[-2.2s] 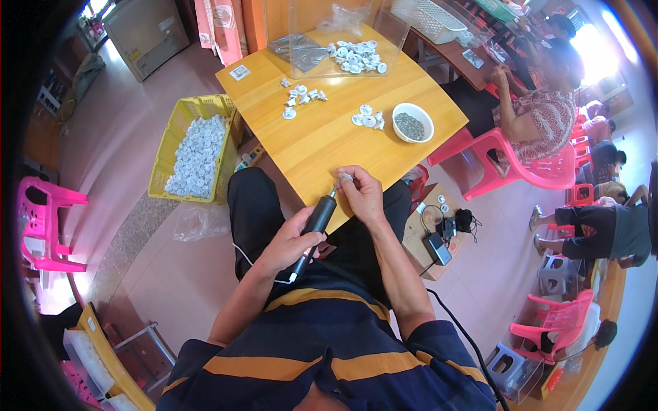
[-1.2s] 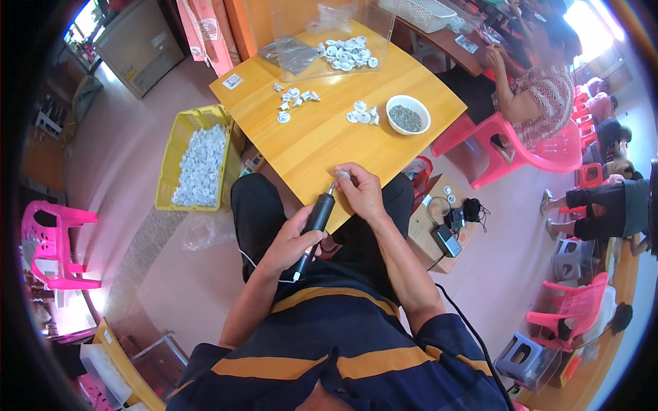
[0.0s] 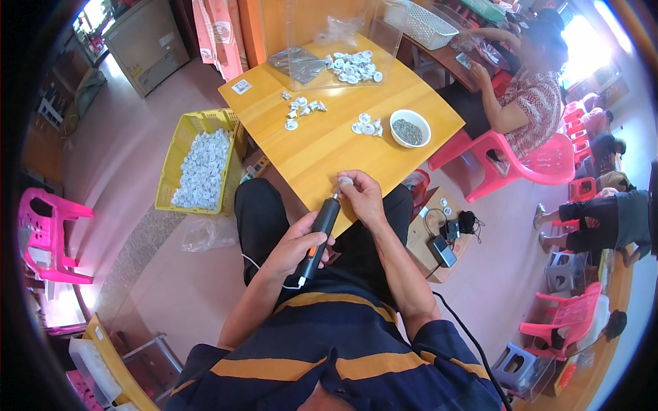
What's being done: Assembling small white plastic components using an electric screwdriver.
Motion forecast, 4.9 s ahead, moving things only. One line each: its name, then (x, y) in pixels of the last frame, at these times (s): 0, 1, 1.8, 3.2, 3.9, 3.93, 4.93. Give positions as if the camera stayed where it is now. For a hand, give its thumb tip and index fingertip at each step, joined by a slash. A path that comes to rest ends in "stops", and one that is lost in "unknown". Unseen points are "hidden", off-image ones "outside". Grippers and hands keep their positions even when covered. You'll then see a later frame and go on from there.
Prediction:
black electric screwdriver: (323, 225) (308, 214) (311, 215) (316, 217) (320, 218) stops
small white plastic component: (345, 182) (306, 116) stops
left hand: (324, 236)/(330, 216) (312, 220)/(315, 202) (317, 225)/(317, 207) (324, 227)/(324, 208) (328, 229)/(326, 204) stops
right hand: (341, 179)/(337, 176) (369, 126)/(371, 112) (406, 129)/(408, 129) (403, 115)/(406, 119) (358, 144)/(356, 150) (354, 147)/(351, 154) (344, 164)/(342, 171)

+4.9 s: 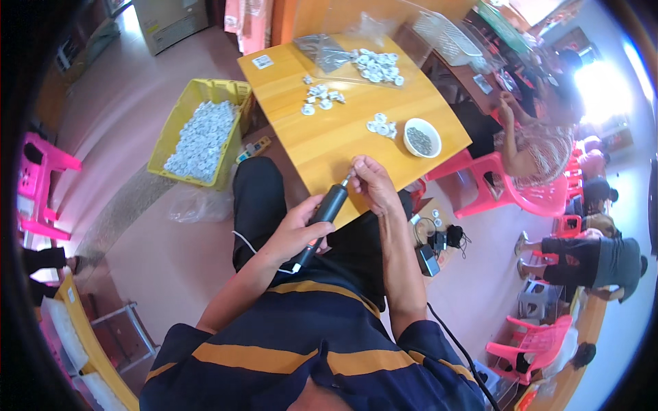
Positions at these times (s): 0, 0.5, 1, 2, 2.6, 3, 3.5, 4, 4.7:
black electric screwdriver: (325, 212) (321, 206) (308, 198) (303, 193) (304, 193) (313, 202) (318, 207) stops
left hand: (332, 226)/(334, 200) (327, 223)/(329, 193) (317, 214)/(315, 187) (311, 206)/(307, 181) (313, 207)/(309, 182) (321, 217)/(320, 191) (324, 224)/(325, 196) (323, 228)/(326, 200) (323, 223)/(325, 193)
right hand: (358, 160)/(354, 166) (355, 152)/(345, 155) (364, 131)/(365, 125) (355, 147)/(357, 145) (346, 158)/(352, 155) (351, 154)/(352, 154) (352, 161)/(352, 156) (350, 166)/(351, 158) (344, 163)/(340, 145)

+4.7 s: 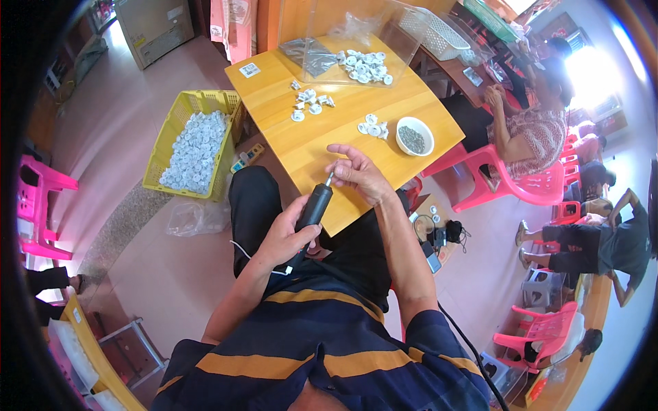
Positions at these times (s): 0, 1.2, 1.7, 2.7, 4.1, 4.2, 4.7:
small white plastic component: hidden hidden (354, 162) (340, 170) stops
right hand: (336, 167)/(331, 150) (374, 145)/(376, 147) (350, 162)/(350, 152) (338, 169)/(334, 166) stops

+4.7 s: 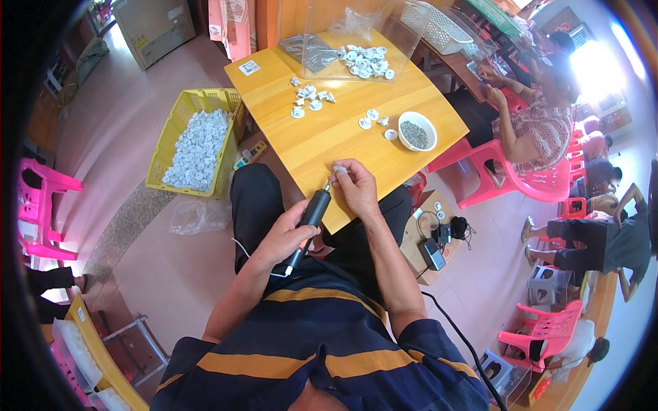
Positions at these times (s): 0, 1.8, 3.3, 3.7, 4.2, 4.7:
black electric screwdriver: (313, 216) (312, 215) (293, 198) (300, 200) stops
small white plastic component: (339, 170) (338, 171) (320, 122) (318, 114) stops
left hand: (315, 230)/(319, 204) (313, 229)/(319, 204) (296, 210)/(298, 187) (304, 213)/(305, 188) stops
right hand: (338, 169)/(333, 166) (336, 172)/(331, 168) (325, 127)/(325, 118) (407, 122)/(407, 119) (408, 136)/(410, 134) (412, 124)/(414, 124)

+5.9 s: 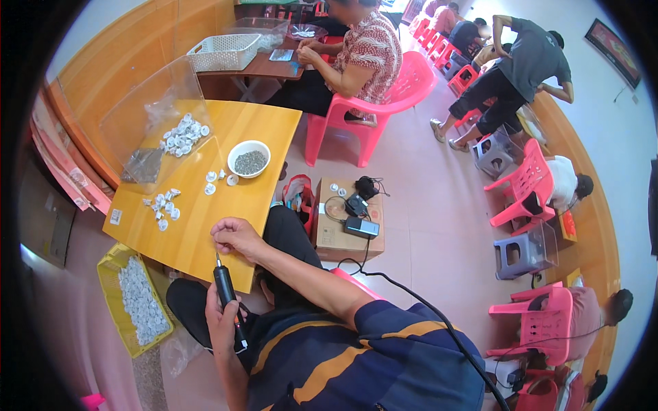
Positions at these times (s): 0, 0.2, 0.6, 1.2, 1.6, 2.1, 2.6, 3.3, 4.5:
small white plastic component: (232, 180) (232, 180) (232, 180) (232, 180) (232, 180) (232, 180) (232, 180) (230, 182) (216, 231)
right hand: (214, 237)/(213, 233) (212, 242)/(211, 239) (213, 240)/(211, 238) (210, 242)/(207, 239) (208, 243)/(205, 240) (204, 243)/(201, 234) (200, 247)/(198, 237) (241, 188)/(234, 172) (216, 228)/(213, 224)

